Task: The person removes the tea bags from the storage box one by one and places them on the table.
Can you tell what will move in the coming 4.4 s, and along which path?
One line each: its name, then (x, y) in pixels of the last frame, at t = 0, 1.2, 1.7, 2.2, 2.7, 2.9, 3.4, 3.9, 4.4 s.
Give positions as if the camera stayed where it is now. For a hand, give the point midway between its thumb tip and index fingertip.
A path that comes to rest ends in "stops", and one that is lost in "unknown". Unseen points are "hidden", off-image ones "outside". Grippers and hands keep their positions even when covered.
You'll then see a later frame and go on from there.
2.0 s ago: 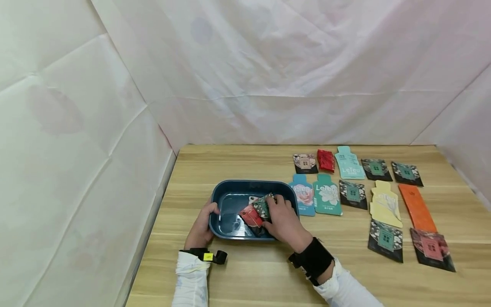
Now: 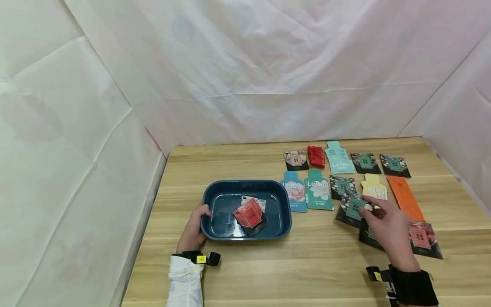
green and black tea bag: (354, 210) (343, 221) stops
red and black tea bag: (250, 217) (250, 217) (247, 216) (245, 216) (246, 208) (265, 198) (310, 191) (319, 204) (315, 214)
right hand: (364, 204) (334, 200) (255, 213) (251, 216) (250, 210) (268, 197) (317, 191) (326, 203) (321, 211)

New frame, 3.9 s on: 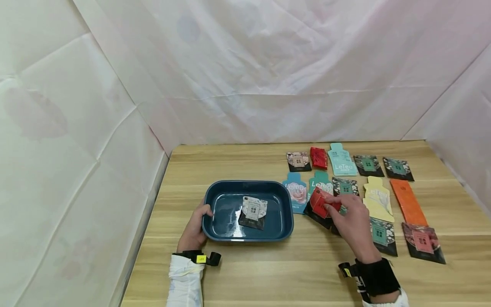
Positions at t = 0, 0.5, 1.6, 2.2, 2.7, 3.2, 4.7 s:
red and black tea bag: (322, 206) (318, 216) hidden (316, 223) stops
white and black tea bag: (252, 212) (252, 212) (252, 212) (242, 216) (241, 214) (239, 220) (280, 228)
dark blue storage box: (248, 211) (248, 210) (248, 210) (248, 210) (249, 210) (249, 210) (238, 204)
left hand: (212, 203) (212, 202) (211, 202) (213, 202) (213, 202) (212, 202) (198, 214)
right hand: (329, 205) (324, 213) (292, 206) (251, 210) (249, 212) (250, 208) (289, 211)

